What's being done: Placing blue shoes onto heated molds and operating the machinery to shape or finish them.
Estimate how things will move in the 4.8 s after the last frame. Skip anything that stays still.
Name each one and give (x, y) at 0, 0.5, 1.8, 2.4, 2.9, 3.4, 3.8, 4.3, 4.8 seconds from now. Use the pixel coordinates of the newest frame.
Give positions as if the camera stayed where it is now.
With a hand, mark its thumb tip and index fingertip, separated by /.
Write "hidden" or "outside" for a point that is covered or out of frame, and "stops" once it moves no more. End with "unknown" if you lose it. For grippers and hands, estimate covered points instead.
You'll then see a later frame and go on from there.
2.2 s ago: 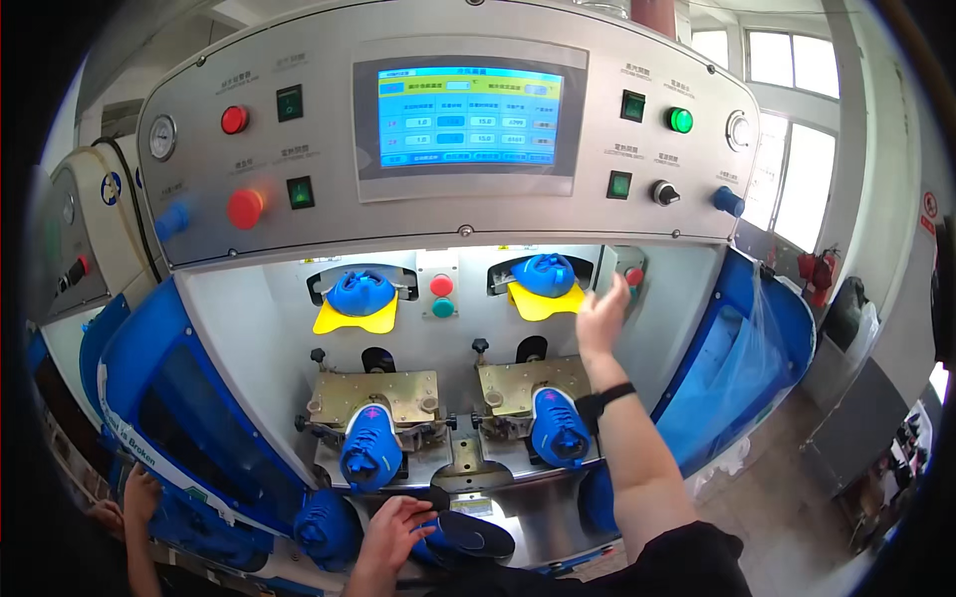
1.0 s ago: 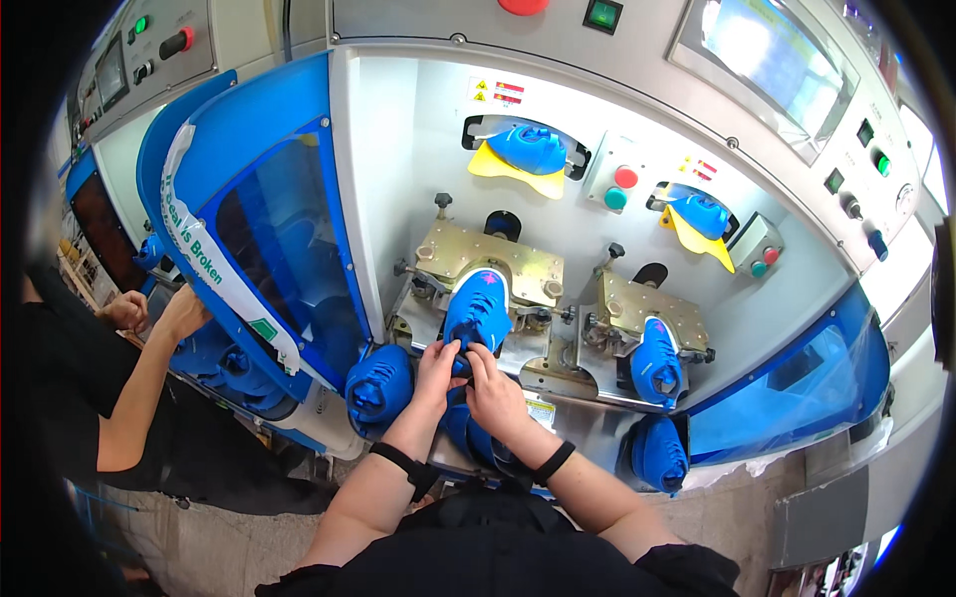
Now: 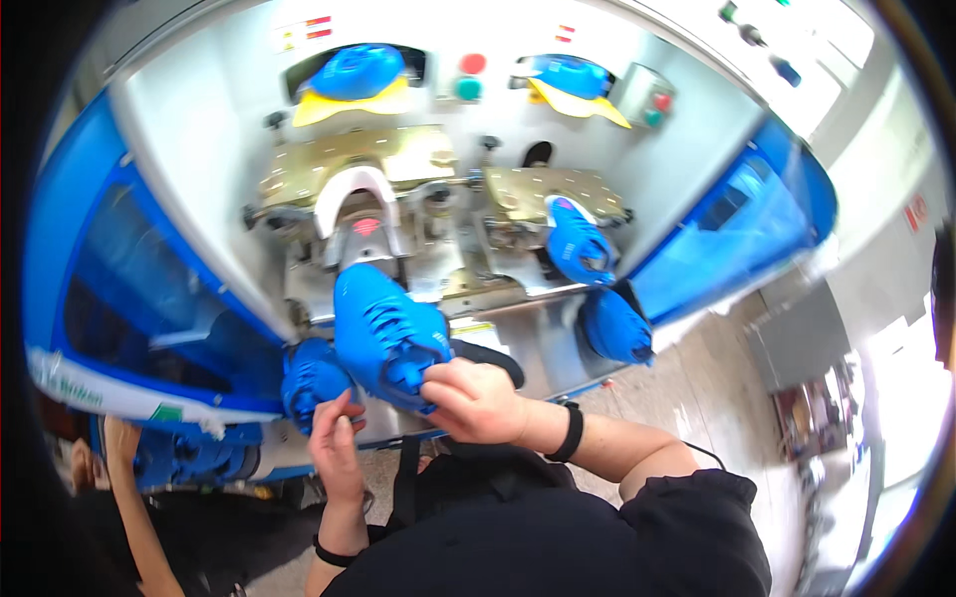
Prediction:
blue shoe upper: (388, 337) (649, 323) (631, 323) stops
blue shoe upper: (357, 72) (357, 72) (361, 220) (369, 261) (367, 260) (371, 259) (373, 263) (366, 272) (366, 272)
blue shoe upper: hidden hidden hidden hidden hidden hidden hidden (426, 367) (417, 325)
left hand: (344, 418)/(350, 396) (469, 358)/(477, 357) (350, 344)/(365, 324) (361, 306)/(375, 299) (359, 304)/(375, 298) (352, 311)/(369, 308) (341, 317)/(359, 307) (357, 326)/(383, 341) (477, 292)/(509, 306)
right hand: (436, 412)/(423, 387) (667, 353)/(681, 349) (381, 303)/(378, 277) (362, 309)/(356, 273) (360, 310)/(355, 268) (358, 321)/(352, 275) (359, 332)/(350, 281) (431, 361)/(433, 354) (522, 323)/(514, 316)

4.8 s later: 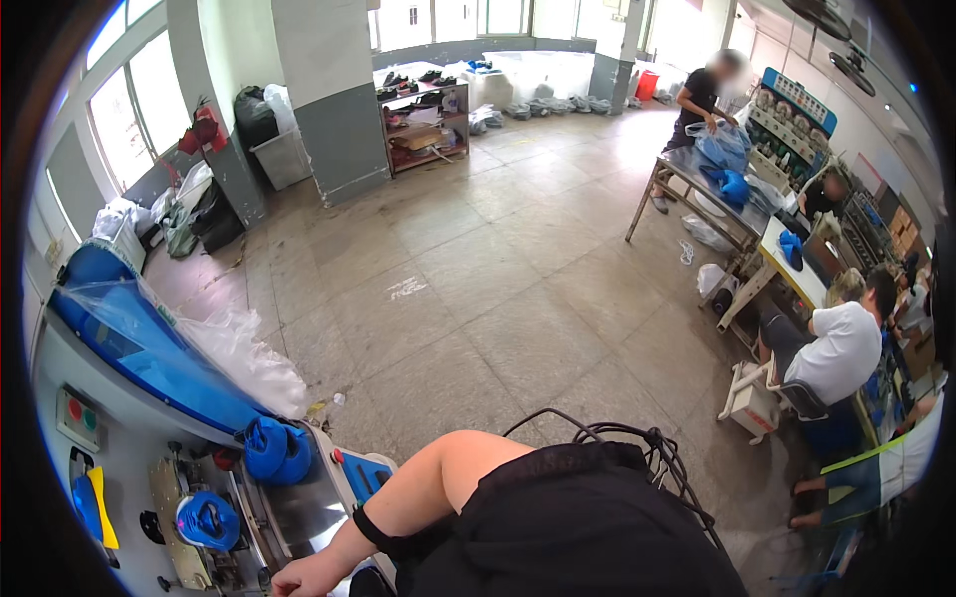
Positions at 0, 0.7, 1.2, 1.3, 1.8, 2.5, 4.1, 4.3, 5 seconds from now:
stack of blue shoe uppers: outside outside outside outside outside outside (337, 588) stops

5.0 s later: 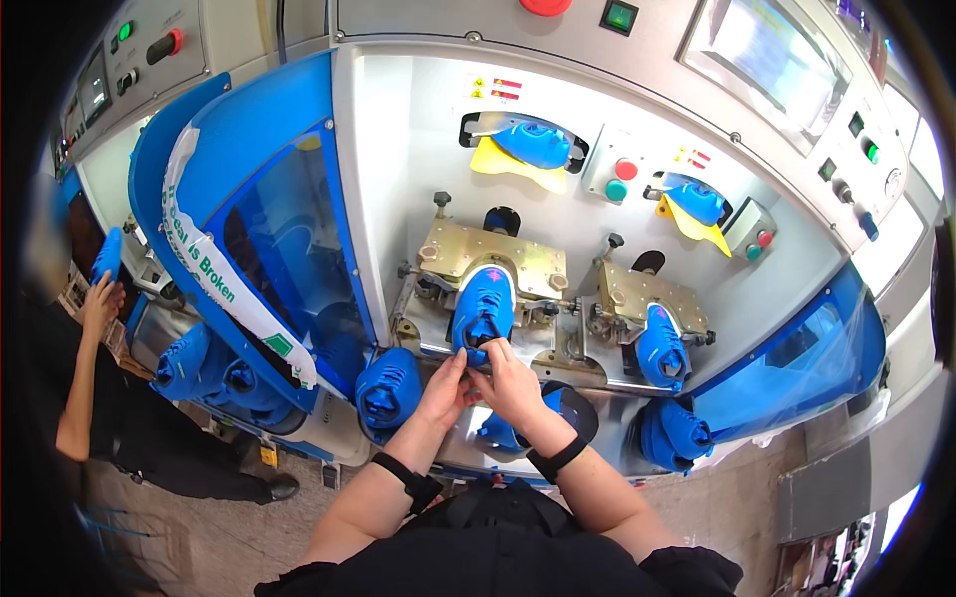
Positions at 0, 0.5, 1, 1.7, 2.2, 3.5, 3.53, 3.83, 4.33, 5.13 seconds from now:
blue shoe upper: (484, 312) (480, 314) (469, 313) (385, 390) (389, 383) (389, 383) (389, 383) hidden hidden hidden
blue shoe upper: (662, 348) (662, 348) (662, 348) (627, 446) (606, 491) (503, 407) (471, 401) (377, 391) stops
left hand: (460, 351)/(474, 351) (455, 333)/(471, 352) (476, 366)/(460, 352) (383, 430)/(357, 408) (468, 433)/(472, 409) (446, 412)/(461, 407) (412, 406)/(429, 402) (313, 446)/(331, 449) (430, 417)/(423, 423) (466, 383)/(462, 396)
right hand: (477, 372)/(484, 351) (484, 481)/(463, 460) (485, 483)/(466, 458) (604, 294)/(600, 279) (636, 498)/(621, 503) (524, 475)/(524, 458) (503, 469)/(502, 452) (385, 410)/(379, 392) (536, 148)/(552, 131) (613, 167)/(652, 155)

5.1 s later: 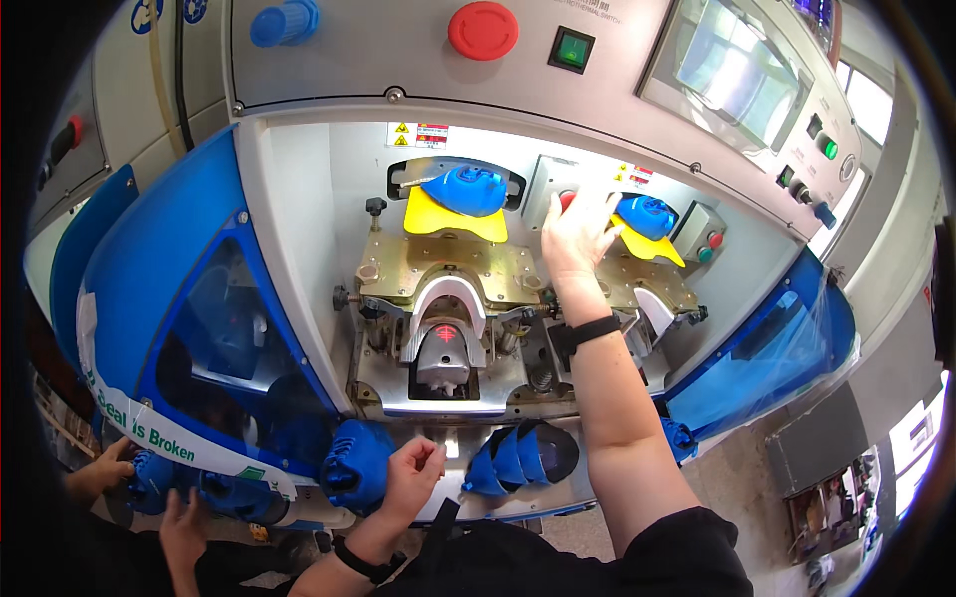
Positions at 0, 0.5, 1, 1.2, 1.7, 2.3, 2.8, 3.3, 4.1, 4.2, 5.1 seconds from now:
blue shoe upper: (465, 190) (465, 190) (456, 268) (442, 396) (443, 361) (438, 359) (439, 367) stops
blue shoe upper: hidden hidden hidden hidden hidden hidden hidden (548, 453) (548, 453) (544, 452) (459, 345)
left hand: (442, 449)/(440, 461) (448, 458)/(444, 471) (428, 441)/(442, 441) (432, 441)/(446, 431) (428, 394)/(442, 392) (422, 393)/(438, 390) (417, 399)/(433, 401) (401, 401)/(421, 405) (506, 441)/(501, 445) (489, 444)/(486, 448) (438, 411)/(449, 381)
right hand: (555, 199)/(594, 180) (524, 215)/(552, 187) (450, 330)/(459, 318) (445, 462)/(443, 447) (430, 402)/(430, 367) (424, 400)/(430, 363) (418, 398)/(439, 355) (479, 349)/(482, 325) (614, 313)/(621, 322) (537, 422)/(558, 427) (533, 412)/(521, 397)

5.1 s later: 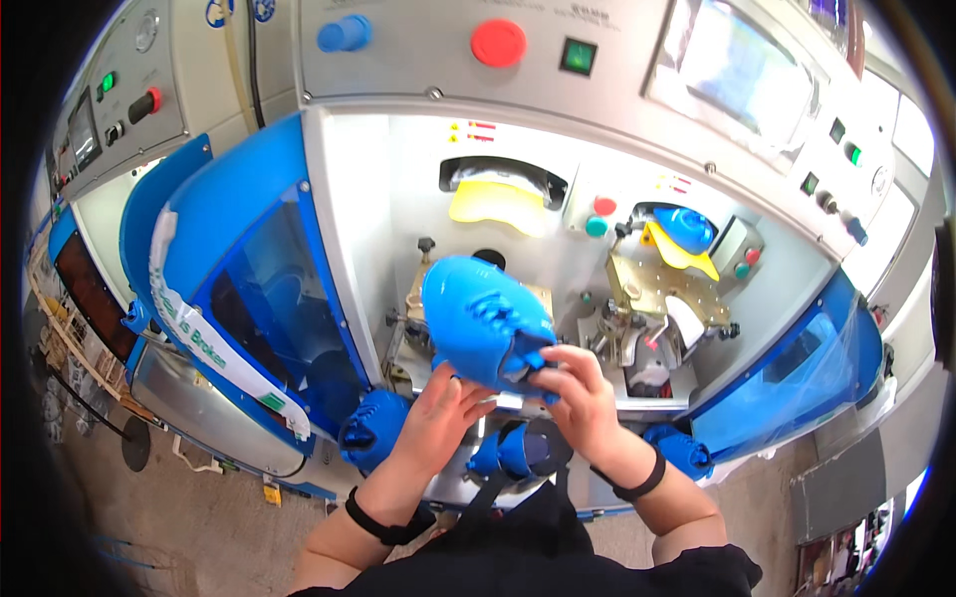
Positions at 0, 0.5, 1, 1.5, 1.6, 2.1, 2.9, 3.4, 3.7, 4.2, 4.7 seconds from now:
blue shoe upper: (684, 228) (684, 228) (684, 228) (688, 299) (673, 364) (660, 371) (661, 364) (656, 370) stops
blue shoe upper: (485, 322) (504, 177) stops
blue shoe upper: hidden (531, 446) (531, 446) (531, 446) (531, 446) (531, 446) (531, 446) (531, 446) (531, 446) (531, 446) (548, 425)
left hand: (455, 379)/(472, 355) (405, 413)/(428, 405) (467, 419)/(484, 420) (562, 436)/(572, 443) (586, 438)/(594, 441) (637, 398)/(637, 404) (631, 390)/(632, 399) (631, 387)/(624, 406) (631, 394)/(622, 412) (546, 432)/(543, 440) (502, 443)/(521, 471)
right hand: (547, 396)/(535, 377) (519, 206)/(529, 181) (644, 245)/(646, 229) (671, 352)/(684, 343) (657, 414)/(670, 407) (655, 413)/(667, 396) (644, 392)/(653, 367) (638, 374)/(644, 353) (636, 378)/(644, 353) (622, 406)/(627, 385) (561, 441)/(552, 437)

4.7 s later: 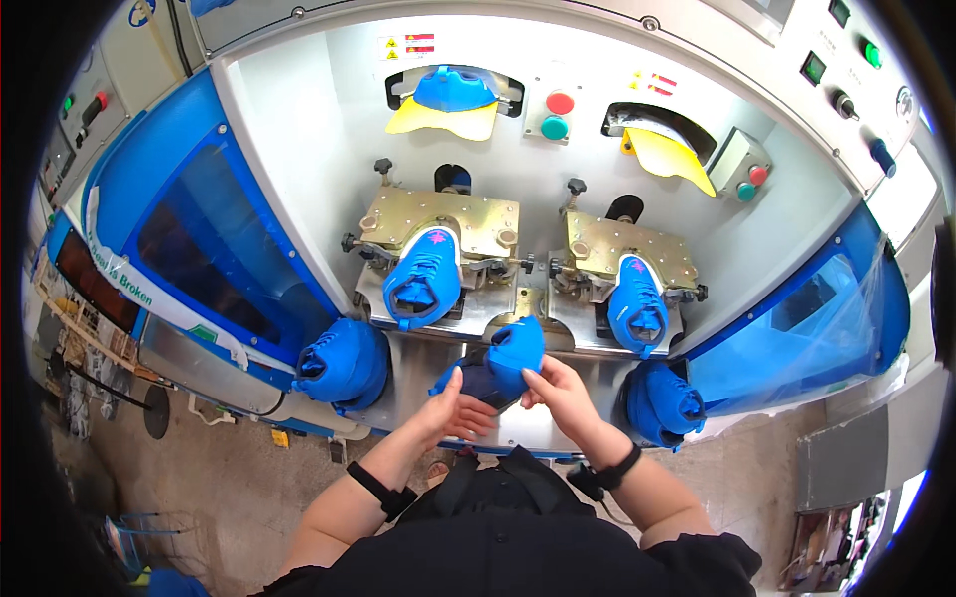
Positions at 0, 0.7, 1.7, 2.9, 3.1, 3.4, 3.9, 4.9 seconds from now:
blue shoe upper: (512, 354) (675, 209) (662, 131) stops
left hand: (465, 372)/(487, 404) (539, 314)/(565, 313) (396, 338)/(407, 349) (419, 310)/(424, 319) stops
right hand: (524, 373)/(517, 368) (675, 283)/(694, 268) (713, 232)/(704, 225) (440, 362)/(433, 321) stops

